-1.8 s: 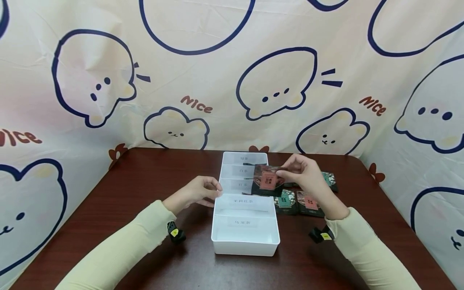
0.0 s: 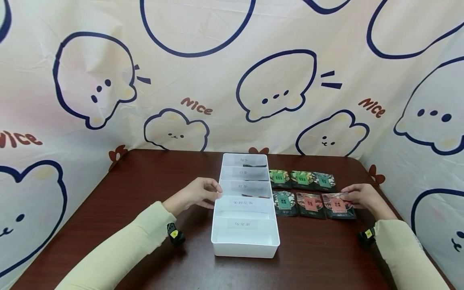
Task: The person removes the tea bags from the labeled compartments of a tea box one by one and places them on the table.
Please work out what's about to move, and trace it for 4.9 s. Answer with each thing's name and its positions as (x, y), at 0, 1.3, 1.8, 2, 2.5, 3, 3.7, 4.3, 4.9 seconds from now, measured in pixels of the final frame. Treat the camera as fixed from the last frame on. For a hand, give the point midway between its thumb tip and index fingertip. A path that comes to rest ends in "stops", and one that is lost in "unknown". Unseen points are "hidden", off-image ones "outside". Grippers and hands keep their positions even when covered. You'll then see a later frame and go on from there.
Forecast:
red tea bag: (255, 196) (255, 196) (255, 196) (255, 196) (255, 196) (255, 196) (257, 194) (276, 177) (299, 194)

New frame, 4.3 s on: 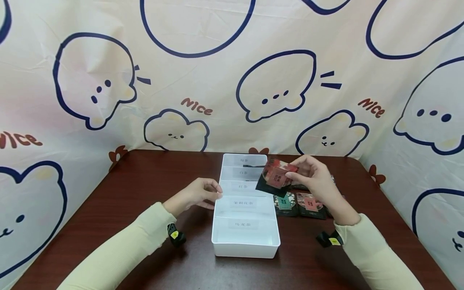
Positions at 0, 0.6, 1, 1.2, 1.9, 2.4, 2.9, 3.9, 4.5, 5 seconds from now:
red tea bag: (276, 177) (299, 194) (294, 222) (293, 229) (291, 237) stops
right hand: (284, 171) (302, 183) (293, 209) (289, 215) (285, 225) (285, 227) (282, 200) (258, 181) (260, 183) (263, 173)

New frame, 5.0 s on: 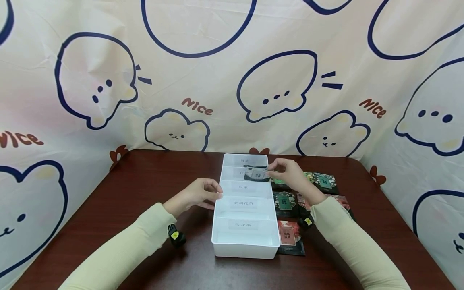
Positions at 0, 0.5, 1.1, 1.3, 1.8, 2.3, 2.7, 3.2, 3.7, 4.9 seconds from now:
white tea bag: (256, 174) (277, 167) (309, 191) (318, 207) (322, 233) (322, 236) stops
right hand: (263, 173) (283, 156) (314, 180) (320, 195) (320, 218) (318, 223) (320, 225) (320, 227) (320, 215) (259, 165)

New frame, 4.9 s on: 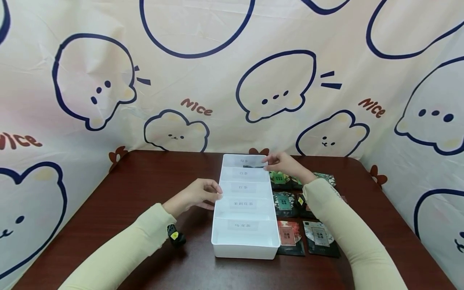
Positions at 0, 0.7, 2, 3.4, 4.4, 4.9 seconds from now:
green and gray tea bag: (254, 167) (255, 166) (298, 161) hidden (352, 239) (351, 239)
right hand: (258, 165) (257, 169) (305, 151) unknown

